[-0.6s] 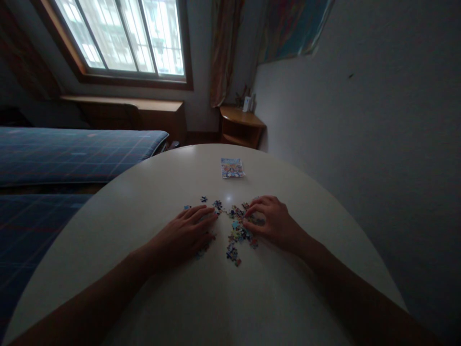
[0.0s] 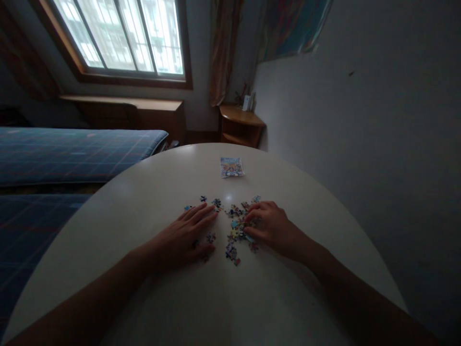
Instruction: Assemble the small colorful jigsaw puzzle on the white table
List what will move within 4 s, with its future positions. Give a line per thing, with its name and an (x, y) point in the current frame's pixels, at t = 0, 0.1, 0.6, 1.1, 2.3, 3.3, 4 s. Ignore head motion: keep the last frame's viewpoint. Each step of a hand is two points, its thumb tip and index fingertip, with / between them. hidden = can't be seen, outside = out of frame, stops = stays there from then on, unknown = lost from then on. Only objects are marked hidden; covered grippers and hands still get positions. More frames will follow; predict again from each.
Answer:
pile of colorful jigsaw pieces: (230, 227) (231, 227) (231, 227) (230, 227) (227, 225) (219, 222) (213, 198)
left hand: (212, 248)/(219, 215) (213, 250)/(220, 216) (213, 247)/(220, 217) (211, 234)/(215, 212) (209, 231)/(209, 209) (223, 225)/(217, 197) (206, 191)/(210, 186)
right hand: (245, 229)/(245, 225) (245, 227)/(244, 225) (244, 218)/(246, 219) (245, 230)/(246, 228) (233, 238)/(233, 207) (212, 252)/(217, 199) (208, 214)/(213, 184)

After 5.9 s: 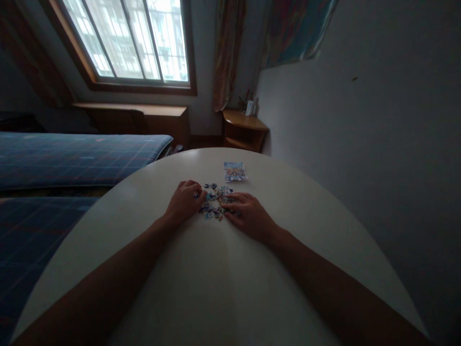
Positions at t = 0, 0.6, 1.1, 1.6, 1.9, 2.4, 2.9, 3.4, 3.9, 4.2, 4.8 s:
pile of colorful jigsaw pieces: (215, 202) (218, 200) (221, 200) stops
left hand: (206, 192)/(202, 196) (208, 196)/(206, 189) (218, 205)/(217, 189) (221, 211)/(217, 189) (221, 211)/(217, 189) (221, 209)/(220, 193) (217, 206)/(219, 192) (221, 209)/(219, 192) (213, 202)/(215, 189) (216, 215)/(216, 192) (219, 211)/(222, 194)
right hand: (226, 214)/(221, 206) (231, 207)/(227, 199) (233, 207)/(227, 200) (229, 209)/(226, 195) (231, 213)/(230, 196) (233, 213)/(230, 196) (239, 201)/(234, 194) (235, 207)/(228, 200) (240, 203)/(234, 196) (247, 195)/(246, 188) (234, 207)/(229, 195)

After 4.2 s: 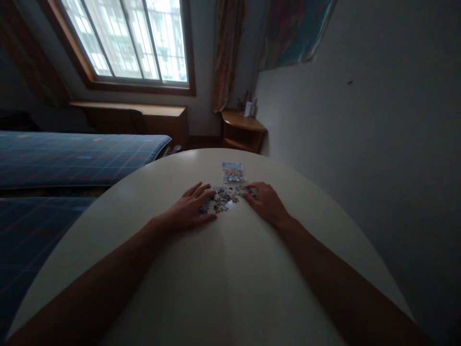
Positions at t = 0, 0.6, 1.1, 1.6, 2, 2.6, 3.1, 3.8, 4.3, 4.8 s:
light blue jigsaw piece: hidden hidden hidden hidden hidden hidden (228, 212) (218, 226) (228, 225) (236, 222)
left hand: (214, 214)/(215, 191) (217, 210)/(221, 193) (214, 203)/(216, 200) (214, 204)/(218, 190) (217, 207)/(223, 201) (217, 210)/(220, 202) (205, 210)/(208, 204) (205, 220)/(213, 217) (214, 228)/(228, 225) (215, 233)/(226, 232)
right hand: (245, 194)/(244, 188) (232, 206)/(228, 195) (231, 210)/(228, 201) (228, 215)/(221, 206) (231, 206)/(226, 201) (228, 214)/(226, 210) (232, 216)/(231, 217) (228, 229)/(221, 223) (232, 231)/(231, 227) (240, 223)/(240, 219)

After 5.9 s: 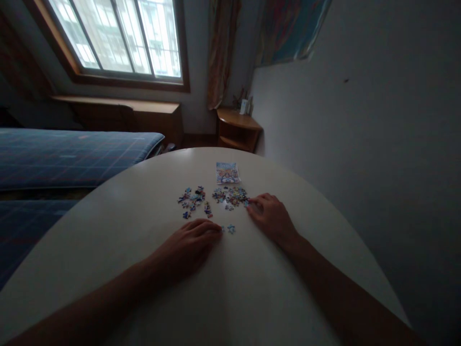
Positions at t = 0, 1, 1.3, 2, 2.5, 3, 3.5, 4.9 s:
light blue jigsaw piece: (231, 229) (231, 229) (226, 229) stops
left hand: (210, 244)/(224, 240) (209, 234)/(217, 229) (214, 231)/(217, 231) (215, 229)/(218, 231) (215, 231)/(222, 231) (215, 232)/(217, 229) (211, 228)/(213, 225) (214, 237)/(221, 234)
right hand: (249, 206)/(248, 202) (248, 210)/(248, 213) (232, 229)/(231, 233) (223, 234)/(224, 234) (224, 231)/(221, 229) (224, 231)/(226, 229) (227, 232)/(224, 226) (237, 227)/(231, 222)

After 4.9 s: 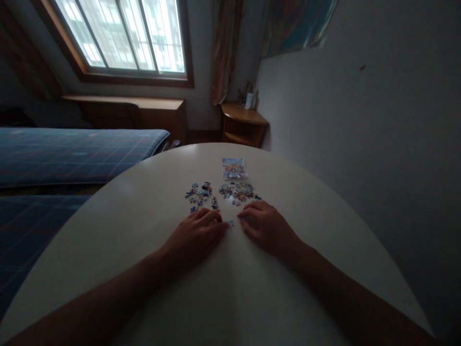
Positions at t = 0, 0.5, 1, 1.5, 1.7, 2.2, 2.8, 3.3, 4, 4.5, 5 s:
left hand: (221, 231)/(228, 229) (206, 213)/(212, 205) (202, 207)/(204, 200) (201, 207)/(205, 201) (201, 208)/(205, 201) (201, 208)/(204, 199) (220, 230)/(230, 209) (225, 240)/(238, 223) (223, 239)/(230, 236) stops
right hand: (244, 222)/(238, 217) (248, 214)/(243, 213) (244, 218)/(240, 217) (244, 219)/(240, 218) (243, 218)/(240, 218) (243, 219)/(240, 219) (236, 216)/(235, 217) (241, 211)/(238, 214) (238, 219)/(232, 218) stops

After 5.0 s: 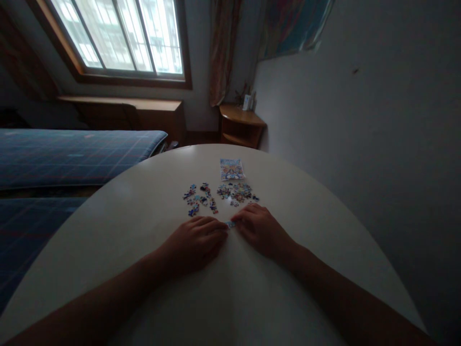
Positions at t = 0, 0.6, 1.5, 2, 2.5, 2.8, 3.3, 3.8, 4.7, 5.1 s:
blue jigsaw piece: hidden hidden hidden hidden (198, 202) (200, 207) (200, 211) (201, 211) (214, 223) (214, 225)
left hand: (221, 241)/(227, 239) (221, 240)/(228, 239) (216, 233)/(225, 229) (195, 207)/(197, 199) (198, 210)/(202, 210) (198, 211)/(203, 209) (190, 208)/(196, 205) (199, 213)/(206, 210) (209, 221)/(213, 221) (209, 224)/(211, 223)

